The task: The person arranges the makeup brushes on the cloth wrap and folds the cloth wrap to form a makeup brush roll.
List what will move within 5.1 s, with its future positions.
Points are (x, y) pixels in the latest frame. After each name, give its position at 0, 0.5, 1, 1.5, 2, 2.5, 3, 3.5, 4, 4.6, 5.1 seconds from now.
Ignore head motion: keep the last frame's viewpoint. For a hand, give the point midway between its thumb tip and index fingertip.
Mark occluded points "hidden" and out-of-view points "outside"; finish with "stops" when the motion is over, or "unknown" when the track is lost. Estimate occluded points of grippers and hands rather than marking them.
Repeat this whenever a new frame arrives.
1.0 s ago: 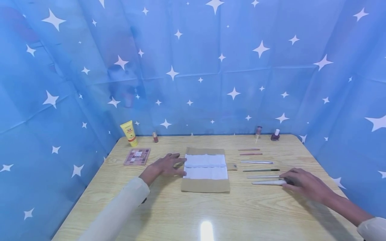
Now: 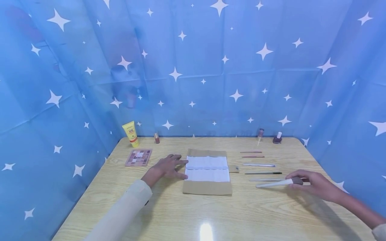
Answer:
large white powder brush: (279, 183) (276, 174) (274, 169) (254, 162) (231, 154) (213, 150) (198, 151) (193, 151) (192, 155) (191, 164) (191, 169)
right hand: (294, 183) (289, 168) (280, 159) (258, 150) (236, 141) (218, 138) (203, 139) (198, 141) (197, 146) (196, 155) (195, 162)

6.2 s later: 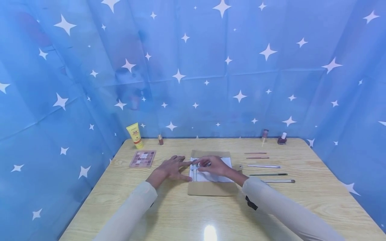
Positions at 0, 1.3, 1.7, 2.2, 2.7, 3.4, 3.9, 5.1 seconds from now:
slim white brush with dark tip: (276, 181) (276, 181) (276, 181) (276, 181) (277, 181) (276, 180) (277, 170) (236, 158)
right hand: (202, 166) (248, 161) (266, 164) (287, 171) (293, 180) (295, 178) (292, 160) (243, 144)

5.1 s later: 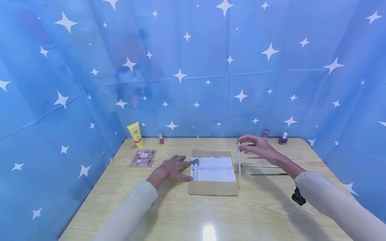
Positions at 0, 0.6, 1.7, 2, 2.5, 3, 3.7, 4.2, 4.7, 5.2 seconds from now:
slim white brush with dark tip: (239, 158) (218, 156) (203, 150) (203, 153) (203, 158) (204, 164) (204, 169) stops
right hand: (244, 144) (223, 139) (208, 138) (207, 142) (207, 146) (208, 152) (208, 162) (209, 165) (213, 164) (222, 162)

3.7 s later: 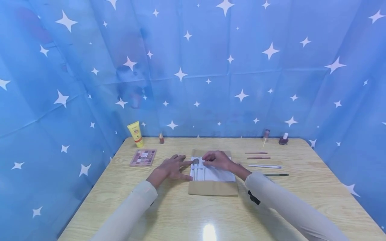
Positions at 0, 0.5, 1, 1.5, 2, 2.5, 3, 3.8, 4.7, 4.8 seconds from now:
right hand: (208, 162) (209, 165) (213, 164) (222, 162) (239, 159) (259, 158) (281, 165) (289, 176) (290, 165) (290, 163)

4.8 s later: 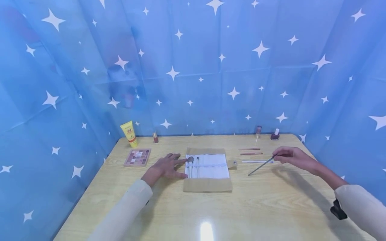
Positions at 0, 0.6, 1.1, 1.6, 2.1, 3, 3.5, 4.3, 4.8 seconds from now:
thin dark makeup brush: (263, 165) (260, 156) (247, 153) (231, 150) (218, 149) (207, 147) (205, 149) (205, 158) (205, 164)
right hand: (280, 157) (269, 141) (251, 137) (236, 135) (223, 136) (212, 136) (210, 139) (209, 146) (209, 154)

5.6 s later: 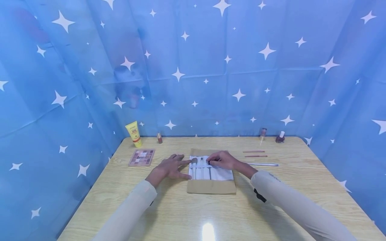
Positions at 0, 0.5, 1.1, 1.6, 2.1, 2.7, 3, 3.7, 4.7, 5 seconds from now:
white brush with pale tip: (262, 164) (262, 164) (262, 164) (262, 164) (262, 164) (262, 164) (268, 167) (268, 166) (258, 162) (251, 161)
right hand: (213, 162) (216, 163) (228, 158) (246, 155) (262, 156) (276, 162) (279, 165) (280, 161) (264, 143) (256, 143)

